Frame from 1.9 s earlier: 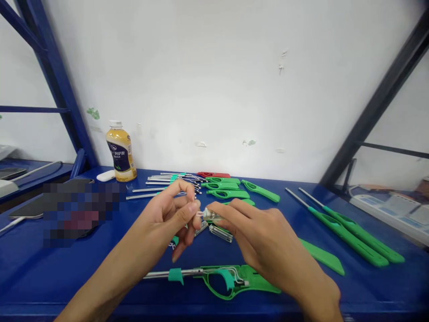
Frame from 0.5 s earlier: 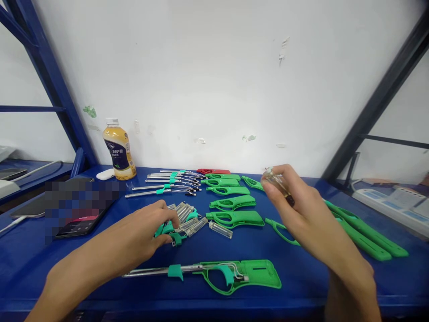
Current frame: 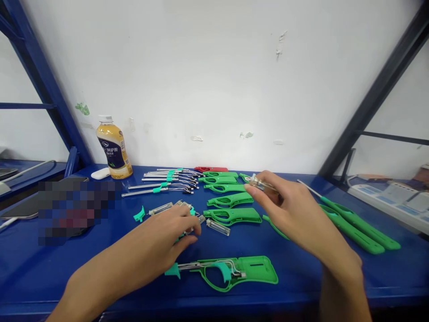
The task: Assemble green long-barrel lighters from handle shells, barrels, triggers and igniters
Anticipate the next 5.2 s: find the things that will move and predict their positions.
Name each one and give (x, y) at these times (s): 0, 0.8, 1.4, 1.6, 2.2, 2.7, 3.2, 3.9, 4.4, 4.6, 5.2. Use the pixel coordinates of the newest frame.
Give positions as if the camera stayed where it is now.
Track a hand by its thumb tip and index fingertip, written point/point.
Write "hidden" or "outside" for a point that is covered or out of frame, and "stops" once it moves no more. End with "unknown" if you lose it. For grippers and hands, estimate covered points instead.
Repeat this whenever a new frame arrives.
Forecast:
green lighter body with metal barrel and teal trigger: (214, 267) (214, 267) (227, 270) stops
clear plastic fuel tank: (261, 185) (251, 204) (252, 264) (247, 266) (247, 280) (247, 269) (243, 273) (255, 262) (253, 248) (252, 249) (247, 250)
left hand: (191, 232)/(196, 242) (213, 247)/(219, 259) (220, 268)/(229, 267) (219, 275)/(228, 271) (217, 274)/(231, 259) (218, 274)/(228, 273) (217, 268)/(226, 270) (219, 248)/(230, 251) (220, 251)/(235, 251) (223, 252)/(233, 255) (224, 252)/(232, 258)
right hand: (245, 187)/(262, 199) (237, 204)/(238, 208) (252, 258)/(234, 256) (245, 257)/(237, 262) (242, 258)/(237, 258) (238, 254)/(231, 251) (236, 251)/(229, 249) (245, 260)/(236, 237) (250, 256)/(245, 248) (248, 252)/(242, 250) (241, 254)/(237, 252)

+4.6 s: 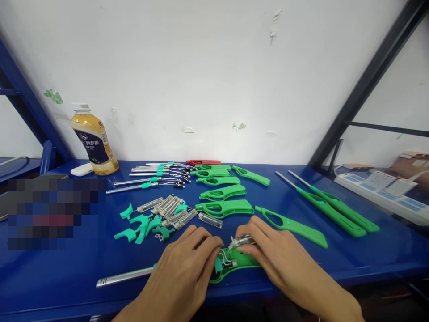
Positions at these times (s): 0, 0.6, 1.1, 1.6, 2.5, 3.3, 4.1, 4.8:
clear plastic fuel tank: (244, 241) (239, 242) (241, 243) (241, 243) (238, 248) (239, 251) (241, 243) (239, 251)
left hand: (214, 246)/(226, 248) (216, 246)/(224, 251) (216, 246)/(224, 251) (217, 246)/(224, 251) (213, 250)/(225, 247) (215, 249)/(225, 255) (217, 271)/(218, 250) (217, 268)/(223, 256)
right hand: (240, 244)/(234, 242) (233, 246)/(229, 245) (237, 248)/(231, 246) (236, 250)/(230, 246) (236, 255)/(231, 246) (238, 258)/(234, 250) (239, 245)/(234, 240) (239, 252)/(233, 250)

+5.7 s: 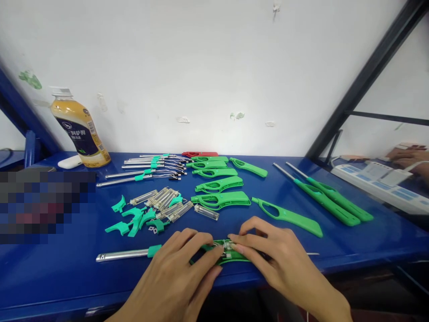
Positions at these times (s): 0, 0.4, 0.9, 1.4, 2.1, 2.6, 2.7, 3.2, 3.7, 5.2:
green lighter body with metal barrel and teal trigger: (216, 249) (216, 248) (215, 249) (211, 251) (201, 254) (203, 254) stops
green handle cover shell: (290, 217) (290, 217) (289, 217) (295, 216) (221, 251) (223, 252) stops
left hand: (213, 260)/(224, 254) (213, 262)/(225, 255) (210, 264)/(223, 250) (198, 256)/(213, 234) (170, 246)/(194, 245) (172, 246)/(196, 243) (173, 246)/(197, 245) (166, 251)/(196, 245) (151, 253)/(172, 252) (151, 262)/(192, 244)
right hand: (237, 245)/(228, 248) (237, 246)/(228, 249) (295, 219)/(293, 206) (309, 233)/(300, 218) (236, 255)/(223, 243) (238, 256)/(225, 246) (237, 256)/(225, 248) (233, 256)/(228, 258) (235, 265)/(228, 256) (235, 261)/(230, 239)

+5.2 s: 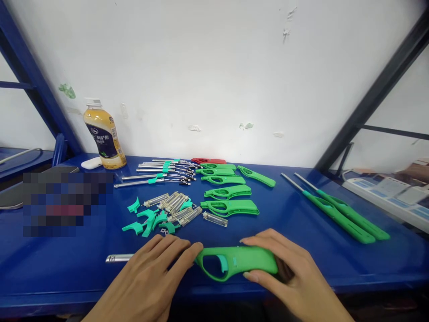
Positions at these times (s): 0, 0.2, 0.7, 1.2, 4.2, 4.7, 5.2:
green lighter body with metal barrel and teal trigger: (214, 261) (213, 263) (212, 263) (212, 262) (242, 254) stops
green handle cover shell: (236, 260) (234, 262) (234, 261) (234, 261) (248, 253) stops
screwdriver with red and clear handle: hidden hidden hidden hidden (326, 247) (316, 236) (282, 202)
left hand: (165, 262)/(203, 248) (166, 267)/(200, 250) (159, 229)/(175, 223) (197, 206)/(195, 197) (253, 215)/(246, 228) (243, 209)/(239, 220) (232, 202)/(226, 211)
right hand: (244, 268)/(239, 246) (242, 269)/(237, 252) (245, 265)/(240, 253) (245, 269)/(239, 257) unknown

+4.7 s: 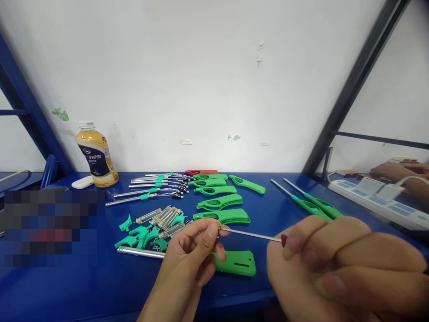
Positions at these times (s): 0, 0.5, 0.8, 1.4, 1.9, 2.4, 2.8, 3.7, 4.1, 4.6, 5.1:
green lighter body with metal barrel and teal trigger: (221, 263) (221, 263) (221, 263) (221, 263) (218, 261) (196, 256) (197, 257) (187, 265) (176, 276) (160, 283) (161, 283)
green handle cover shell: (230, 262) (230, 262) (230, 262) (230, 262) (227, 260) (238, 262) (252, 265) (227, 260) (220, 263) (209, 267) (210, 267)
screwdriver with red and clear handle: (284, 240) (254, 212) (248, 208) (289, 205) (269, 223) (275, 230) (270, 230) (262, 235) (246, 230) (239, 233) (241, 234)
left hand: (226, 220)/(227, 230) (215, 214)/(214, 222) (212, 214)/(212, 219) (239, 231)/(231, 233) (245, 255)/(245, 219) (242, 256)/(257, 223) (241, 254)/(260, 236) (229, 269)/(248, 258) (220, 271)/(235, 256) (213, 276)/(225, 257) (213, 276)/(224, 256)
right hand: (287, 240)/(337, 299) (263, 203)/(258, 196) (256, 205)/(255, 181) (330, 178)/(327, 170) (266, 203)/(257, 194) (276, 218)/(258, 215) (268, 216)/(251, 212) (258, 224)/(254, 231) (251, 218)/(235, 214) (250, 217)/(228, 216) (223, 219)/(254, 224)

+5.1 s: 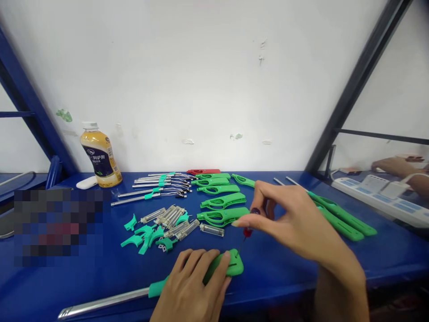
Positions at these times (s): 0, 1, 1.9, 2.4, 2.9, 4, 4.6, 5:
green lighter body with metal barrel and teal trigger: (168, 281) (176, 271) stops
green handle cover shell: (216, 266) (234, 266) stops
left hand: (219, 274)/(230, 255) (235, 244)/(242, 259) (232, 244)/(244, 255) (232, 248)/(245, 259) stops
right hand: (230, 218)/(260, 222) (246, 212)/(250, 221) (239, 216)/(242, 223) (250, 224)/(235, 228) (252, 218)/(237, 220) (243, 219)/(245, 225) (235, 212)/(260, 220) (246, 213)/(240, 211)

